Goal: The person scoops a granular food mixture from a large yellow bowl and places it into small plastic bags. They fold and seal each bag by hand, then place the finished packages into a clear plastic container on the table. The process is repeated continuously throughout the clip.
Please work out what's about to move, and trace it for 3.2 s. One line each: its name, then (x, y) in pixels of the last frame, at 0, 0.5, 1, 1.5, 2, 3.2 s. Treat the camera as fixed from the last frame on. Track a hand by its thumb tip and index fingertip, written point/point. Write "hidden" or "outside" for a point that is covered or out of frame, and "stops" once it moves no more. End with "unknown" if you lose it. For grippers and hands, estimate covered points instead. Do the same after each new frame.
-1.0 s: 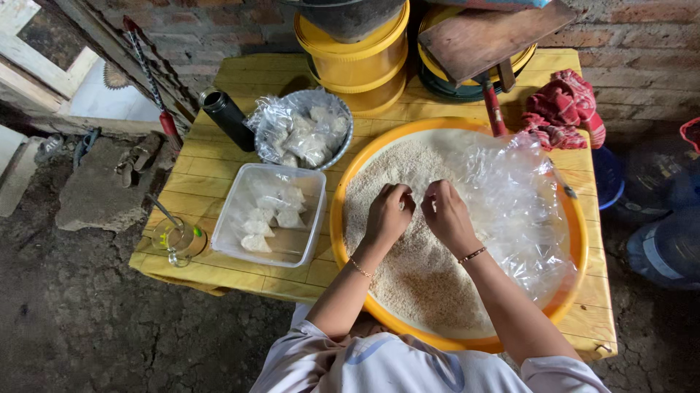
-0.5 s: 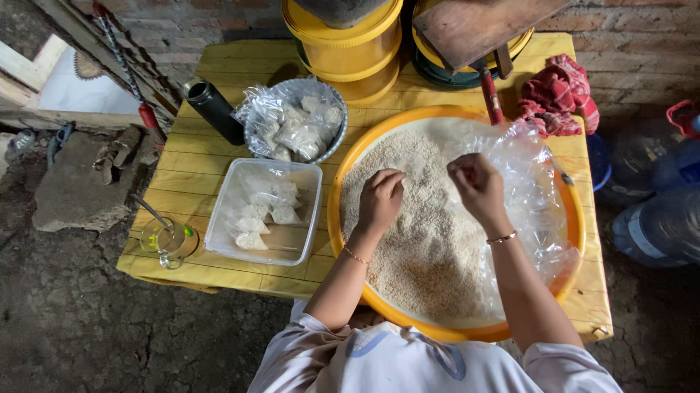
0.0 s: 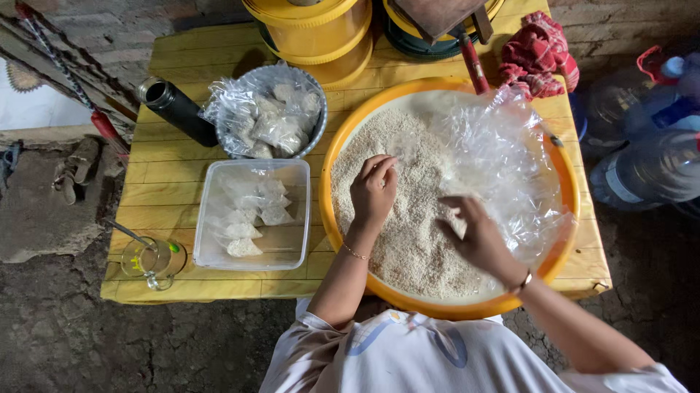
small clear plastic bag: (402, 157) (404, 159) (395, 160) (400, 164) (407, 179) (390, 179)
left hand: (391, 166)/(394, 159) (393, 168)/(395, 160) (384, 171)/(386, 161) (388, 180)/(391, 164) (404, 191)/(404, 186) (385, 180)/(392, 161)
right hand: (439, 223)/(444, 199) (404, 225)/(431, 188) (384, 221)/(393, 217) (433, 156)/(435, 180) (445, 126)/(439, 145) (423, 159)/(421, 180)

